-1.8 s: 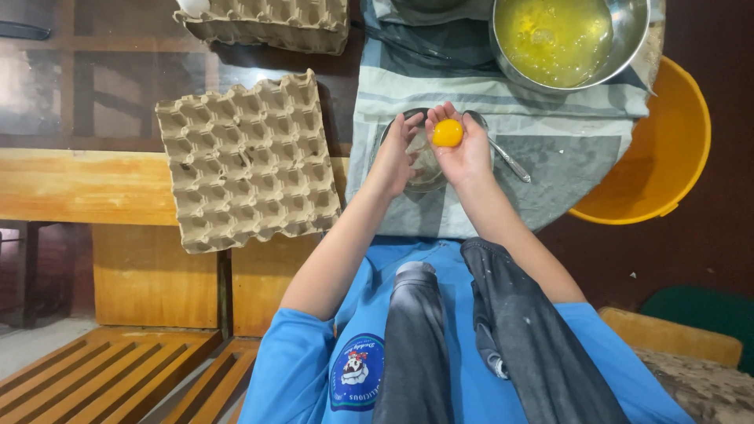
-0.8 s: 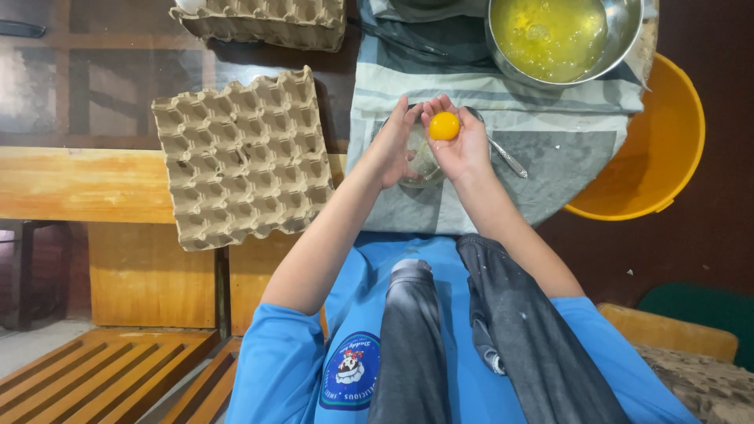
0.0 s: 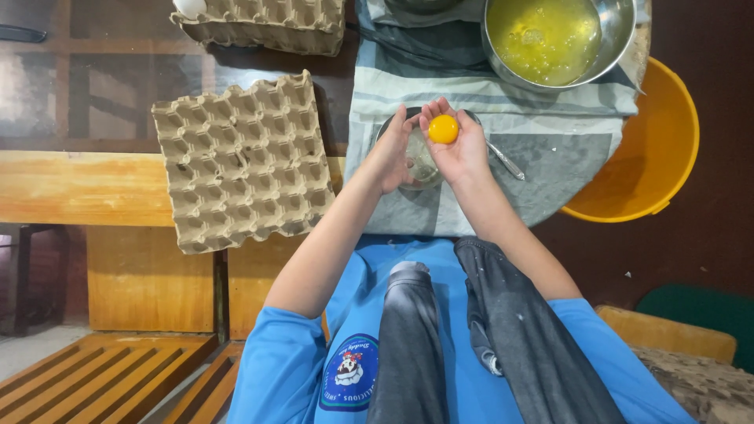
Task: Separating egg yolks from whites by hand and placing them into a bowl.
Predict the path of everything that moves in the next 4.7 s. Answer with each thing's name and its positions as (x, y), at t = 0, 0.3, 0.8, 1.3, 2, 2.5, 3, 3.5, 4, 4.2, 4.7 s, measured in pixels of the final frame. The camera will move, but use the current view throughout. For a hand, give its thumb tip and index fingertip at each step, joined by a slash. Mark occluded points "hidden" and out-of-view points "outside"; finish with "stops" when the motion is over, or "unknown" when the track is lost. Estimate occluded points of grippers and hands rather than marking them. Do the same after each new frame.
egg yolk: (443, 130) (444, 129) (432, 133) (414, 146) (413, 149) (420, 149) (424, 146) (415, 151) (427, 142) (432, 142) (445, 139)
left hand: (401, 107)/(420, 116) (399, 105)/(416, 113) (409, 121)/(421, 125) (407, 124)/(430, 115) (402, 119)/(428, 118) (410, 121)/(432, 119) (403, 131)/(415, 118) (395, 139)/(406, 126) (388, 141)/(401, 128) (382, 138)/(394, 125) (434, 183)/(426, 135)
right hand: (462, 109)/(440, 99) (462, 110)/(440, 100) (458, 106)/(430, 100) (470, 90)/(441, 88) (470, 100)/(432, 106) (474, 101)/(437, 105) (459, 115)/(432, 107) (441, 125)/(418, 118) (442, 123)/(420, 117) (446, 123)/(425, 115) (463, 125)/(441, 115)

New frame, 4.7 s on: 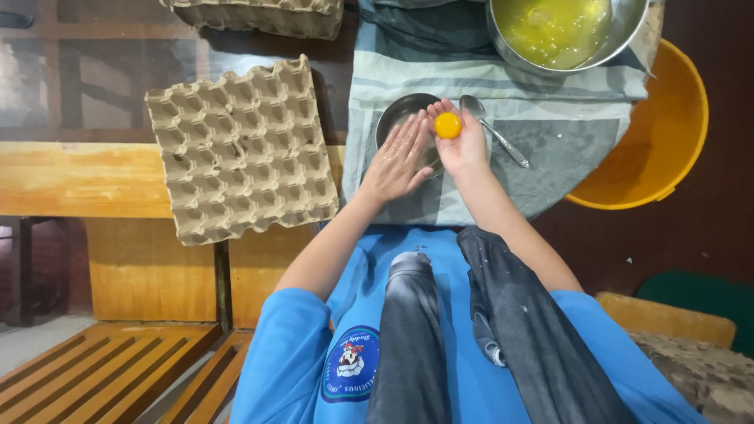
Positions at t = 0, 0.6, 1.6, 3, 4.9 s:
egg yolk: (448, 125) (447, 124) (436, 131) (395, 138) hidden
left hand: (437, 171)/(428, 121) (390, 186)/(394, 165) (399, 120)/(417, 123) (386, 114)/(404, 103) unknown
right hand: (466, 110)/(444, 100) (467, 111)/(445, 100) (455, 108)/(429, 103) (430, 188)/(419, 150) (447, 151)/(450, 133)

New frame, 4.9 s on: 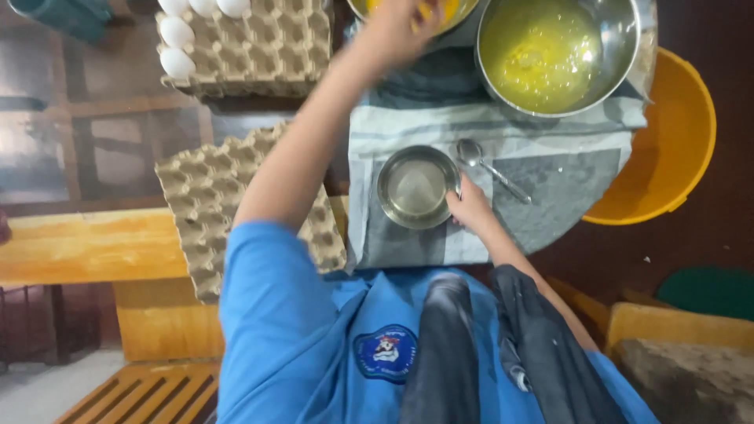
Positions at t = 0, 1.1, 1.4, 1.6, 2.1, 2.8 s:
small steel bowl: (418, 187) (419, 180) (418, 179) (419, 179) (421, 180) (433, 167)
right hand: (449, 191)/(450, 171) (449, 185)/(451, 162) (448, 185)/(453, 162) (448, 186)/(452, 162) (452, 188)/(452, 164) (466, 178)/(462, 156)

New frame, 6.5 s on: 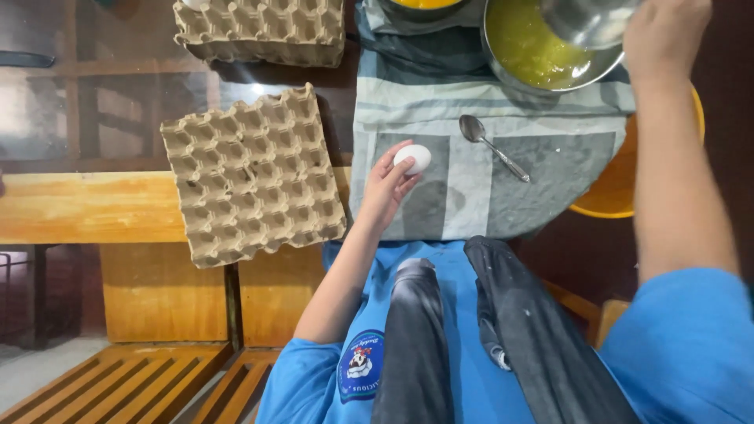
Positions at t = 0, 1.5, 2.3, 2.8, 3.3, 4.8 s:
metal spoon: (492, 147) (468, 147) (452, 138) (449, 147) (501, 124) (517, 160)
white egg: (412, 159) (421, 141) (424, 136) (425, 142) (420, 138) (427, 154)
left hand: (411, 159)/(410, 141) (423, 144)/(418, 123) (424, 141)/(421, 119) (422, 143)/(422, 122) (419, 143)/(419, 120) (427, 156)/(432, 134)

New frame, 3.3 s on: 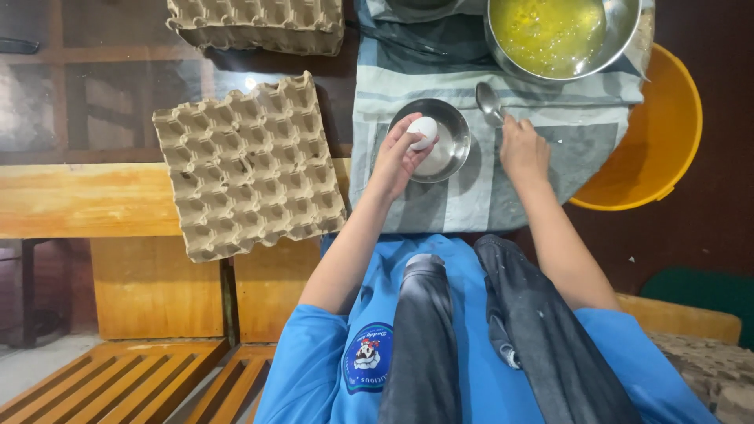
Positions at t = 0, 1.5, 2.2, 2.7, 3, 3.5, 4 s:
metal spoon: (504, 118) (524, 155) (524, 155) (524, 155) (524, 155) (524, 155) hidden
white egg: (422, 132) (429, 148) (429, 137) (426, 139) (427, 139) stops
eggshell piece: hidden hidden (451, 128) (462, 122) (474, 108) (488, 93) (475, 113)
left hand: (421, 136)/(420, 113) (428, 150)/(434, 127) (419, 136)/(431, 120) (416, 134)/(436, 132) stops
right hand: (506, 130)/(505, 121) (429, 155)/(424, 133) (443, 136)/(441, 112) (461, 120)/(454, 101) (469, 116)/(455, 95) (479, 111)/(474, 101) (480, 116)/(466, 105)

